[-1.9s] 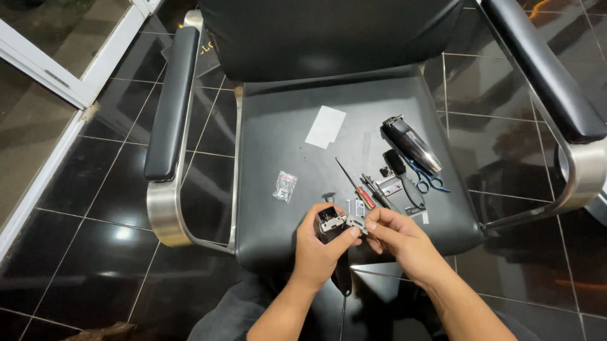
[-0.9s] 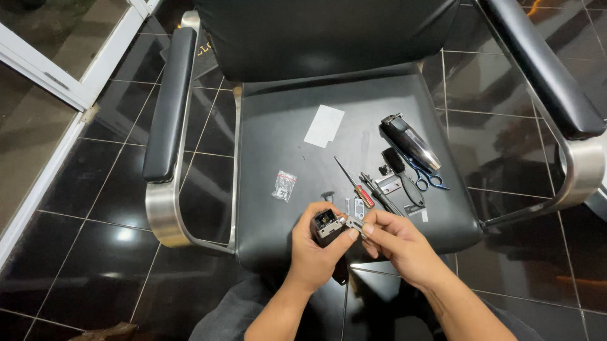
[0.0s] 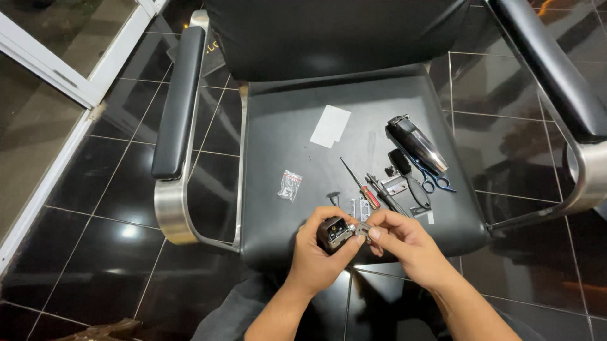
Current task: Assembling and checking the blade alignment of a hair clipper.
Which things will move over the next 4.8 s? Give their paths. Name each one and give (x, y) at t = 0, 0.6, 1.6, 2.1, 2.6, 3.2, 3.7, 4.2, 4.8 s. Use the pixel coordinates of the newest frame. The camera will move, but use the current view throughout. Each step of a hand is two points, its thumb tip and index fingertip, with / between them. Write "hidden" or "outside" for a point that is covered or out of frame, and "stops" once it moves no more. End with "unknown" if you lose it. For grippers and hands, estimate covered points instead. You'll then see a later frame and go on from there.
slotted metal clipper blade: (361, 230) (366, 231) (362, 231) (359, 230) (364, 223) (352, 221) (353, 223) stops
left hand: (361, 237)/(347, 221) (360, 237)/(346, 219) (357, 235)/(343, 217) (355, 235)/(342, 215) (352, 230)/(337, 212) (353, 226)/(338, 211) (352, 228)/(341, 212) (353, 227)/(341, 211) (356, 230)/(343, 214)
right hand: (370, 229)/(369, 239) (372, 229)/(367, 237) (370, 231)/(364, 235) (370, 233)/(363, 234) (376, 225)/(372, 228) (408, 206)/(413, 209) (390, 217)/(401, 223) (391, 217)/(398, 222) (408, 207)/(413, 206)

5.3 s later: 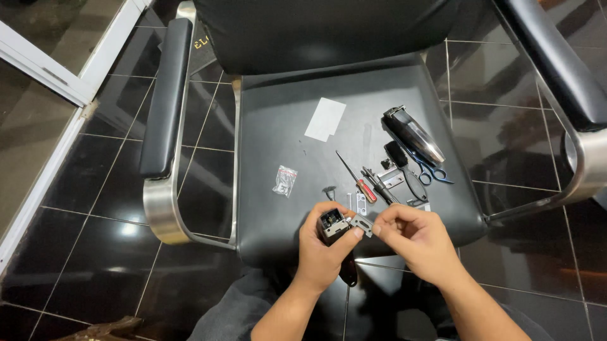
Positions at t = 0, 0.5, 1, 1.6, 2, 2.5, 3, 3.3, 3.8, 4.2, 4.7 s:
right hand: (377, 229)/(377, 232) (376, 227)/(377, 230) (373, 228)/(377, 235) (371, 228)/(376, 233) (371, 227)/(372, 218) stops

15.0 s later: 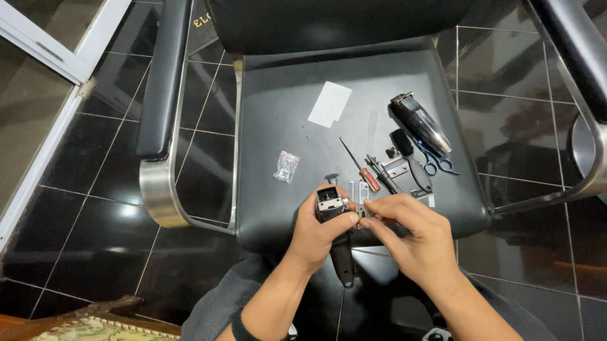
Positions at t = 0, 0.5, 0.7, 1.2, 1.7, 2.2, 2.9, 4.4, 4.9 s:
black hair clipper body with open head: (338, 234) (338, 232) (338, 232) (336, 232) (326, 226) (316, 225) (328, 225) (268, 208) (276, 205)
slotted metal clipper blade: (361, 215) (362, 215) (360, 215) (359, 210) (366, 186) (339, 172) (332, 173) stops
left hand: (353, 215)/(345, 197) (357, 215)/(347, 201) (356, 215)/(346, 200) (351, 209)/(340, 193) (337, 198)/(327, 186) (338, 209)/(325, 193) (345, 224)/(337, 205) (284, 187)/(276, 183) (293, 194)/(281, 177)
right hand: (367, 222)/(367, 202) (368, 224)/(366, 203) (369, 222)/(365, 202) (368, 222)/(366, 205) (374, 198)/(376, 192) (352, 177)/(354, 175) (350, 220)/(350, 207) (329, 202)/(332, 197) (321, 204)/(322, 198)

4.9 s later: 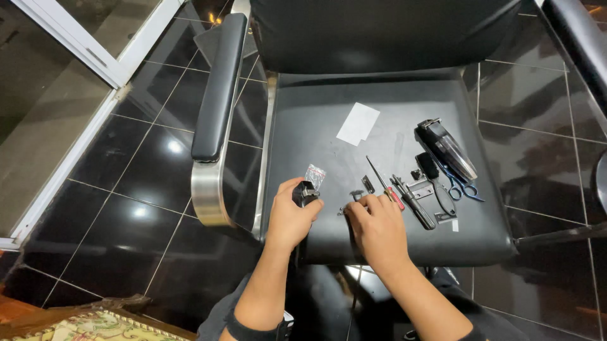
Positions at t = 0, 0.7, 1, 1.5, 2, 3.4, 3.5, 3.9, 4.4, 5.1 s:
black hair clipper body with open head: (303, 210) (315, 217) (336, 221) (342, 235) (339, 232) (339, 228) (339, 228) (336, 225) (349, 230) (348, 231)
small clear plastic bag of parts: (314, 177) (348, 191) (367, 203) (382, 206) (381, 206) (376, 205) (376, 205) (372, 206) (377, 208) (378, 209)
left hand: (320, 201)/(308, 184) (336, 216)/(335, 189) (354, 230)/(359, 205) (370, 227)/(359, 209) (365, 219)/(354, 206) (364, 216)/(352, 206) (363, 216)/(351, 206) (360, 212)/(348, 203) (379, 226)/(364, 210) (373, 224)/(361, 215)
right hand: (347, 212)/(349, 207) (365, 202)/(369, 181) (382, 211)/(384, 195) (396, 212)/(397, 197) (398, 212)/(399, 206) (393, 211)/(394, 202) (394, 210)/(395, 199) (388, 216)/(387, 212) (379, 225)/(388, 222) (378, 229)/(383, 228)

